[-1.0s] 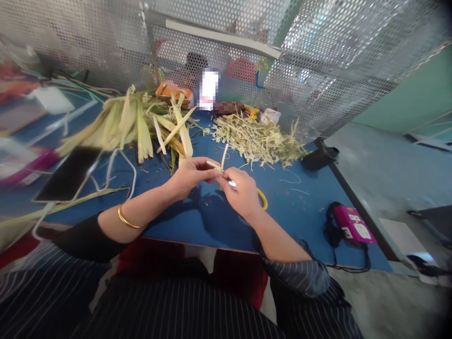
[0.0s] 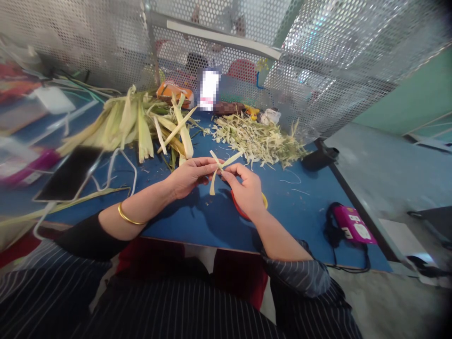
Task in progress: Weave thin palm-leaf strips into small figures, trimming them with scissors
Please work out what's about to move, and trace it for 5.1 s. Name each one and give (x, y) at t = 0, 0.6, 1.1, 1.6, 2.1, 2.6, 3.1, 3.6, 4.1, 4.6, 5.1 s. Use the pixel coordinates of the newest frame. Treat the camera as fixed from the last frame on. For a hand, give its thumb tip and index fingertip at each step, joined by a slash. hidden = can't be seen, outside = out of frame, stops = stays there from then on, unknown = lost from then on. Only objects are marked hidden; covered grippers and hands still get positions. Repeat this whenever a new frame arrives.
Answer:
small woven palm-leaf figure: (220, 167) (218, 169) (217, 169) (217, 172) (217, 173) (217, 179) (214, 173) (218, 188) (217, 191) (218, 189) (216, 179)
red and yellow scissors: (244, 198) (246, 193) (243, 196) (241, 195) (236, 193) (237, 194) (238, 193) (241, 192) (240, 190) (237, 191) (236, 194)
left hand: (220, 167)/(223, 165) (221, 170)/(222, 171) (220, 170)/(222, 168) (220, 171)/(220, 171) (221, 173)/(224, 169) (222, 182)/(221, 183) (218, 166)/(220, 174) (222, 187)/(224, 188) (224, 190)/(221, 193) (222, 190)/(220, 195) (221, 180)/(218, 186)

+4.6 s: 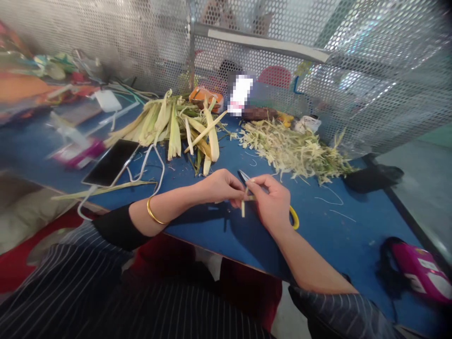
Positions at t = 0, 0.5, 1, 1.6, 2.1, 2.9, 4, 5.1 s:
small woven palm-leaf figure: (244, 197) (242, 185) (245, 174) (246, 174) (248, 178) (248, 184) (239, 174) (238, 191)
wide pale palm leaf: (189, 137) (189, 137) (189, 137) (189, 137) (189, 137) (189, 137) (189, 137) (201, 130)
left hand: (250, 198)/(246, 203) (249, 187)/(244, 193) (245, 171)/(244, 181) (244, 176)/(245, 176) (245, 183)/(247, 181) (251, 187)/(247, 193) (243, 176)/(243, 181) (240, 191)/(232, 191)
right hand: (251, 182)/(250, 186) (250, 181)/(249, 184) (264, 173)/(260, 177) (243, 190)/(235, 184) (239, 193)/(235, 194) (253, 181)/(252, 183) (251, 184)/(247, 177) (199, 127)/(201, 133)

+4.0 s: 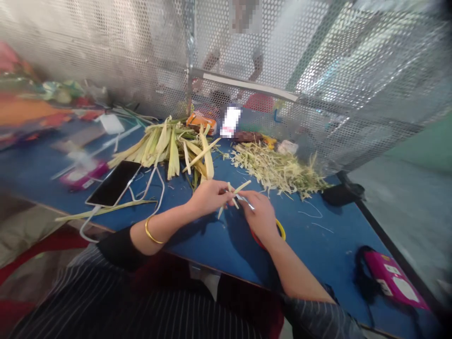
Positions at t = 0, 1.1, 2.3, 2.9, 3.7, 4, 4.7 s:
small woven palm-leaf figure: (232, 194) (231, 208) (242, 216) stops
wide pale palm leaf: (187, 157) (199, 154) (232, 179) (231, 175) (230, 175) (231, 172) (219, 173)
left hand: (235, 195)/(236, 199) (233, 209)/(226, 208) (229, 167)/(224, 174) (228, 166)/(223, 174) (222, 159)/(218, 169) (223, 159)/(223, 171) (216, 159)/(216, 168)
right hand: (243, 201)/(239, 196) (197, 152)/(199, 157) (229, 194)/(236, 185) (236, 175)/(234, 179) (239, 179)/(237, 183) (237, 179)/(239, 189) (229, 187)/(227, 191)

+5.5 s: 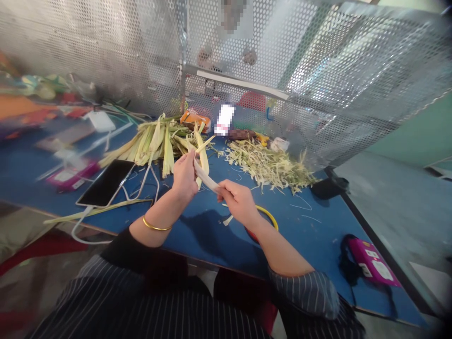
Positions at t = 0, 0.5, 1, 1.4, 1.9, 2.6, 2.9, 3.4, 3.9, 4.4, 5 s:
wide pale palm leaf: (207, 180) (221, 160) (225, 163) (227, 165) (233, 171) (223, 170) (233, 148) (229, 172) (237, 180) (241, 180) (243, 173)
left hand: (195, 149)/(197, 157) (215, 154)/(216, 164) (236, 177)/(227, 180) (230, 176)/(227, 179) (237, 175)/(231, 179) (209, 154)/(220, 170) (214, 156)/(221, 167) (227, 171)/(224, 176) (239, 189)/(236, 188) (237, 198)/(236, 194) (231, 175)/(229, 182)
right hand: (219, 188)/(218, 197) (236, 176)/(233, 182) (231, 180)/(232, 182) (234, 178)/(233, 179) (236, 177)/(235, 181) (230, 174)/(230, 179) (235, 153)/(235, 157) (233, 172)/(233, 179) (240, 169)/(240, 177) (256, 162)/(250, 168) (264, 161)/(258, 165)

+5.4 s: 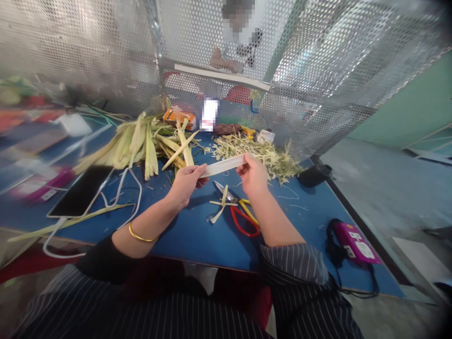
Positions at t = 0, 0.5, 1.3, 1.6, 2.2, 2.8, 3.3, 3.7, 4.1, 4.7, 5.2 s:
wide pale palm leaf: (225, 166) (224, 160) (220, 167) (218, 170) (217, 171) (213, 173) (232, 163) (317, 172) (303, 179) (281, 190) (281, 190)
narrow pale palm-leaf strip: hidden hidden hidden hidden hidden hidden (202, 159) (204, 164) (222, 173) (223, 179) (234, 168)
left hand: (208, 165)/(207, 177) (213, 171)/(210, 176) (216, 174)/(213, 176) (213, 171)/(209, 177) (212, 171)/(211, 176) (211, 172)/(209, 176) (199, 163)/(197, 170) (204, 165)/(198, 172) (219, 172)/(212, 178) (220, 178)/(216, 182) (202, 159)/(202, 165)
right hand: (247, 153)/(244, 157) (254, 147)/(243, 153) (220, 166)/(220, 170) (213, 173)/(213, 171) (210, 172)/(211, 173) (211, 173)/(212, 177) (234, 164)/(231, 170) (303, 167)/(297, 173) (262, 173)/(267, 159) (234, 183)/(227, 183) (248, 176)/(241, 184)

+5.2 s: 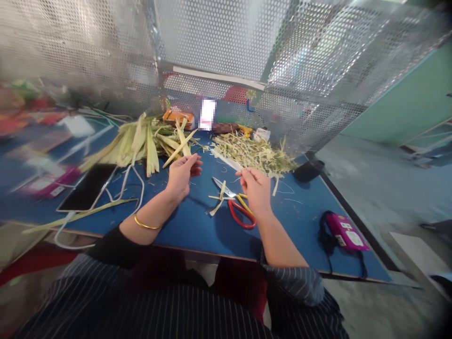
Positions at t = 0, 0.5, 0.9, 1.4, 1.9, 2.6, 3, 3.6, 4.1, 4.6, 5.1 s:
red and yellow scissors: (235, 200) (235, 200) (235, 200) (238, 198) (250, 191) (238, 173) (240, 181) (243, 189) stops
narrow pale palm-leaf strip: (230, 163) (214, 176) (196, 182) (199, 168) (203, 167) (199, 171) (206, 170) (216, 173) (222, 164) (206, 169) (207, 167)
left hand: (200, 156)/(201, 161) (213, 167)/(212, 168) (202, 159)/(201, 164) (206, 164)/(206, 168) (208, 163)/(207, 168) (209, 163)/(207, 168) (214, 167)/(213, 167) (210, 174)/(209, 179) (199, 166)/(202, 165) (217, 171)/(215, 174) (209, 165)/(208, 168)
right hand: (244, 171)/(237, 178) (223, 185)/(223, 189) (226, 193)/(230, 186) (249, 212)/(245, 191) (246, 204)/(246, 185) (235, 181)/(237, 173) (234, 183)/(236, 176) (224, 169)/(225, 170) (232, 167)/(230, 171) (217, 175)/(217, 179) (213, 177)/(211, 166)

